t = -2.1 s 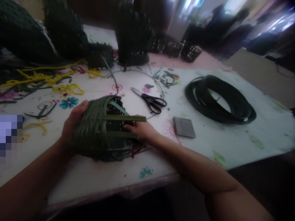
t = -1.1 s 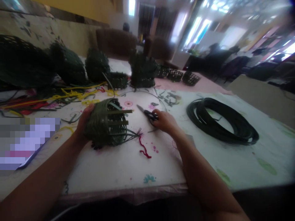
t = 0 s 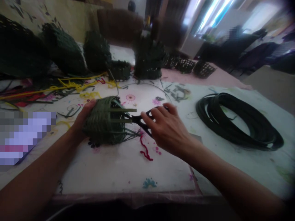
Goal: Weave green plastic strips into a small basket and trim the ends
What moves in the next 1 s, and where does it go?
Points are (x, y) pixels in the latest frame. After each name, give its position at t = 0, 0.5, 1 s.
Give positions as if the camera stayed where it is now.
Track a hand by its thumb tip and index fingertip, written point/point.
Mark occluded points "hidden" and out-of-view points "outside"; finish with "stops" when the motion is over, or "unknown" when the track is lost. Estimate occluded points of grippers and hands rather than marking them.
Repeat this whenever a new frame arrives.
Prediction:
right hand: (154, 122)/(142, 115) (148, 123)/(142, 126) (146, 121)/(139, 122)

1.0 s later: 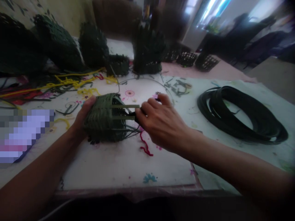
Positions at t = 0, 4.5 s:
small green woven basket with loose strip ends: (106, 118) (111, 129)
black-handled scissors: (131, 114) (161, 112)
left hand: (94, 96)/(101, 101) (104, 104)/(108, 102)
right hand: (145, 116)/(138, 117) (133, 129)/(132, 127)

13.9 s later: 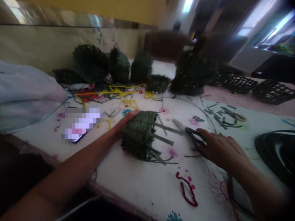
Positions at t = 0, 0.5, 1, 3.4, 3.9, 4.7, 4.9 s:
black-handled scissors: (191, 134) (177, 139) (170, 139) (187, 136) stops
right hand: (200, 143)/(196, 132) (193, 148)/(184, 135) (184, 146)/(175, 135) (165, 141)/(163, 145) (156, 147)/(159, 149) (156, 144)/(154, 147) (155, 142)/(154, 147)

